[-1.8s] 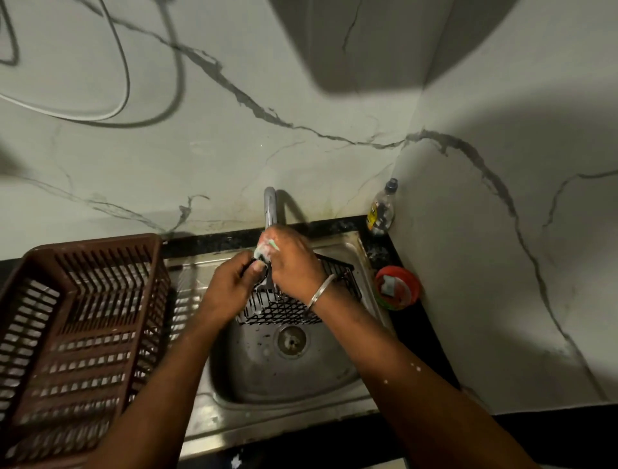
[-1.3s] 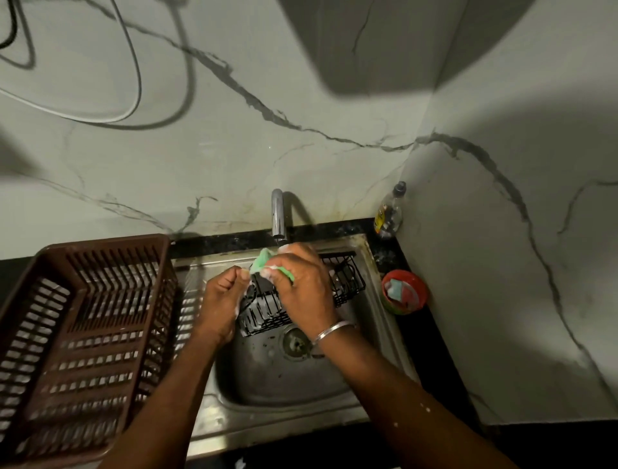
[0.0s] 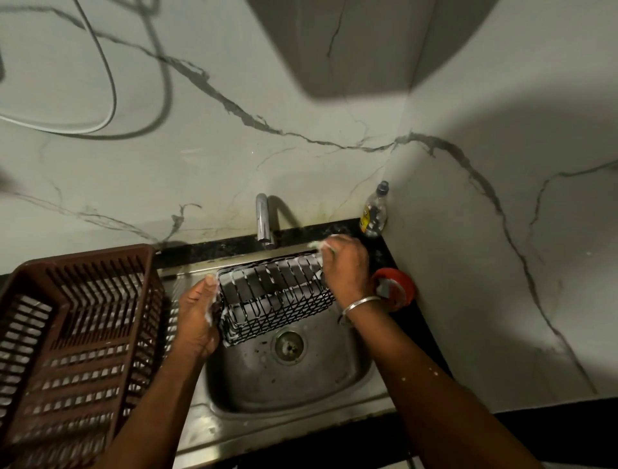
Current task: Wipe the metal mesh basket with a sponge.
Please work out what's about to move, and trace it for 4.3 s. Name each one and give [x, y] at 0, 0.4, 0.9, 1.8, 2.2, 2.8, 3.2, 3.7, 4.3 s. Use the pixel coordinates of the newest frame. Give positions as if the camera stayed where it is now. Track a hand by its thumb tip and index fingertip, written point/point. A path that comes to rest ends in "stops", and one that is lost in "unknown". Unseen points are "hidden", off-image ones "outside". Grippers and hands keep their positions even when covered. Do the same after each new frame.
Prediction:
black wire mesh basket: [278, 294] [279, 295] [282, 291] [277, 294] [276, 291] [274, 298] [273, 290] [267, 293] [258, 290]
green sponge: [322, 248] [284, 256] [240, 276] [259, 275] [256, 265] [285, 246] [277, 255] [289, 273] [299, 254]
left hand: [219, 273]/[231, 276] [224, 274]/[237, 280] [227, 268]/[242, 275] [223, 271]/[238, 282] [218, 270]/[233, 279] [214, 276]/[230, 279] [217, 271]/[228, 284] [200, 267]/[210, 280] [196, 274]/[204, 281]
right hand: [325, 248]/[319, 249] [289, 258]/[283, 258] [248, 281]/[246, 280] [265, 264]/[261, 264] [265, 269]/[258, 269] [296, 247]/[288, 248] [288, 265]/[276, 261] [304, 283]/[288, 282] [309, 266]/[297, 265]

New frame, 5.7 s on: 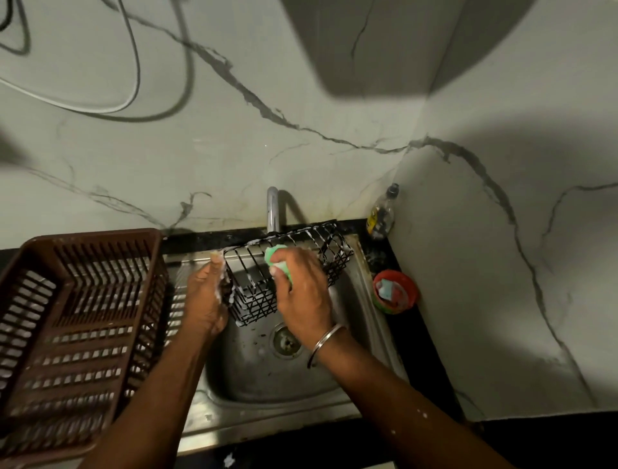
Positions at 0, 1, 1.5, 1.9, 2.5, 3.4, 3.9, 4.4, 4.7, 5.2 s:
black wire mesh basket: [280, 271] [275, 276] [274, 282] [277, 279] [284, 305] [270, 295] [277, 282] [278, 283] [275, 293] [268, 291]
green sponge: [277, 259] [334, 222] [329, 243] [329, 221] [311, 227] [280, 238] [312, 227] [314, 225] [266, 243] [261, 270]
left hand: [224, 249]/[237, 264] [210, 258]/[222, 266] [210, 256]/[216, 273] [209, 258]/[210, 268] [272, 270]/[261, 296] [253, 249]/[246, 275] [245, 248]/[248, 269] [242, 252]/[251, 268] [248, 251]/[254, 267] [236, 244]/[244, 264]
right hand: [283, 264]/[279, 257] [335, 228]/[330, 217] [329, 246]/[324, 233] [327, 224]/[321, 212] [291, 248]/[270, 233] [285, 242]/[281, 227] [322, 230]/[317, 216] [317, 226]/[314, 211] [271, 246]/[267, 235] [273, 273]/[261, 261]

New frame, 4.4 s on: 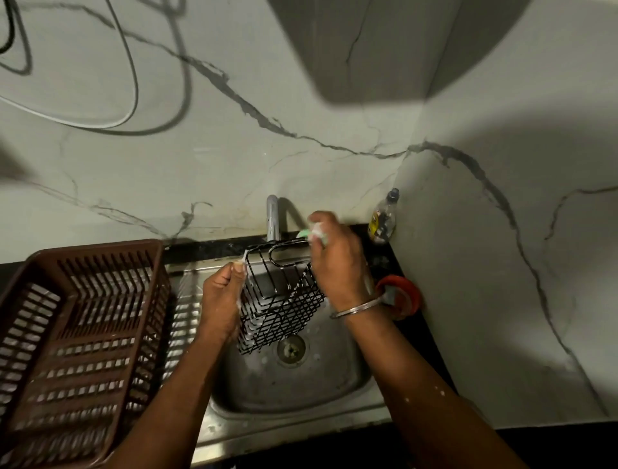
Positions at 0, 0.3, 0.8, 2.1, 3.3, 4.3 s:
black wire mesh basket: [279, 293] [277, 303] [270, 301] [268, 298] [259, 302] [285, 297]
green sponge: [314, 234] [266, 254] [260, 281] [297, 258] [302, 270] [261, 252]
left hand: [242, 262]/[251, 279] [248, 261]/[255, 277] [236, 255]/[245, 274] [227, 266]/[242, 274] [207, 267]/[219, 283] [253, 263]/[250, 284]
right hand: [317, 235]/[313, 219] [271, 257]/[266, 245] [273, 283]/[261, 272] [303, 248]/[302, 237] [304, 269]/[300, 259] [267, 249]/[257, 238]

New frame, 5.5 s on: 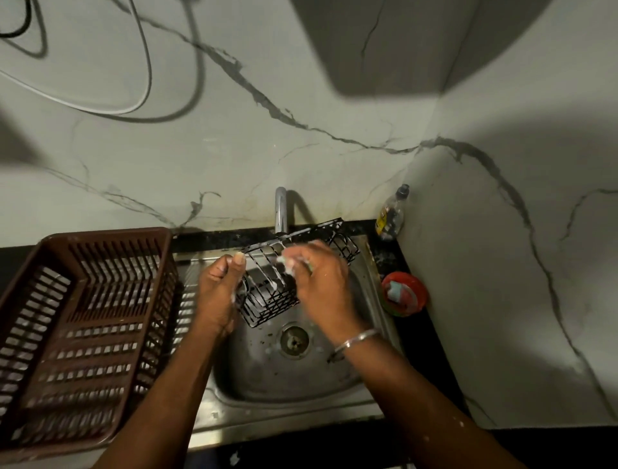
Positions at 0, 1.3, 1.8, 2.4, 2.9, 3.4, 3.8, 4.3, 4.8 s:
black wire mesh basket: [290, 271] [289, 279] [283, 282] [279, 280] [279, 279] [287, 258] [294, 255] [301, 251] [304, 254]
green sponge: [293, 263] [298, 270] [321, 248] [338, 252] [343, 250] [316, 255] [311, 261] [298, 265] [273, 271]
left hand: [245, 256]/[244, 273] [243, 251]/[236, 253] [240, 255]/[239, 266] [229, 258]/[228, 263] [223, 255]/[227, 256] [241, 250]/[261, 264] [247, 249]/[258, 268] [228, 260]/[257, 269] [224, 249]/[268, 260]
right hand: [292, 259]/[285, 250] [307, 277]/[294, 269] [324, 249]/[319, 234] [338, 253]/[332, 238] [344, 250]/[340, 232] [315, 256]/[312, 233] [307, 264]/[300, 249] [300, 268]/[296, 248] [277, 275]/[271, 253]

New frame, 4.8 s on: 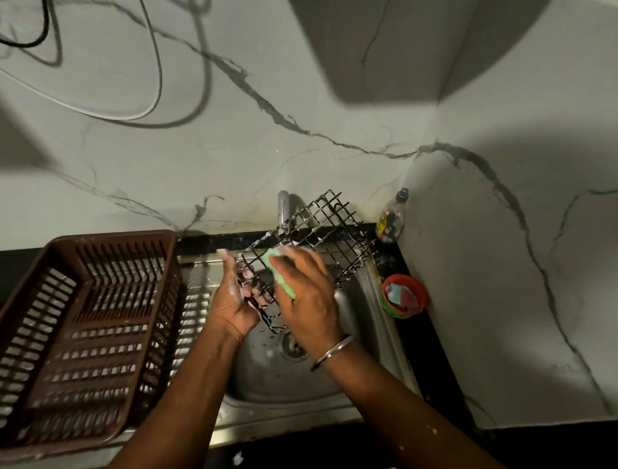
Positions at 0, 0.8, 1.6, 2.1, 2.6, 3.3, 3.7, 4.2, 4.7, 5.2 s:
black wire mesh basket: [306, 254] [309, 262] [305, 269] [297, 280] [304, 280] [314, 271] [313, 267] [311, 259] [308, 252] [308, 252]
green sponge: [277, 270] [254, 264] [300, 243] [334, 223] [332, 229] [282, 253] [277, 282] [287, 291] [290, 297] [305, 280]
left hand: [228, 249]/[271, 260] [245, 246]/[274, 261] [240, 245]/[258, 262] [236, 252]/[246, 269] [241, 251]/[249, 275] [254, 244]/[276, 263] [254, 243]/[271, 266] [255, 235]/[266, 249] [244, 232]/[259, 249] [235, 232]/[251, 261]
right hand: [280, 274]/[274, 252] [268, 282]/[253, 264] [308, 269]/[300, 246] [342, 244]/[335, 219] [333, 253]/[325, 230] [288, 280]/[277, 261] [293, 304]/[278, 287] [304, 313]/[288, 298] [306, 318]/[290, 303] [319, 299]/[310, 282]

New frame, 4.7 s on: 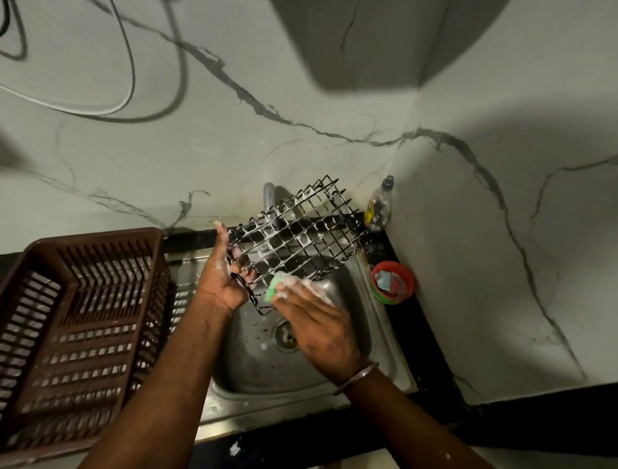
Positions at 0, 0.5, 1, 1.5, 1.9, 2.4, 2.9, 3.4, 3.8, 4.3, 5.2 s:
black wire mesh basket: [295, 242] [295, 241] [294, 246] [291, 249] [288, 252] [290, 259] [291, 264] [284, 257] [280, 252] [282, 247] [296, 235]
green sponge: [278, 286] [293, 269] [319, 245] [343, 225] [354, 214] [345, 196] [344, 206] [343, 215] [345, 229] [329, 241] [270, 274]
left hand: [230, 224]/[247, 242] [220, 224]/[238, 253] [221, 227]/[245, 244] [228, 223]/[248, 243] [229, 231]/[257, 250] [225, 240]/[241, 259] [226, 242]/[244, 261] [222, 235]/[240, 239] [203, 235]/[225, 249] [205, 228]/[225, 260] [226, 217]/[258, 233]
right hand: [295, 307]/[278, 292] [307, 287]/[298, 271] [320, 265]/[315, 249] [342, 240]/[335, 229] [350, 226]/[342, 216] [342, 213]/[335, 200] [344, 209]/[339, 195] [342, 238]/[335, 225] [350, 253]/[340, 239] [332, 264]/[325, 251] [276, 294]/[266, 285]

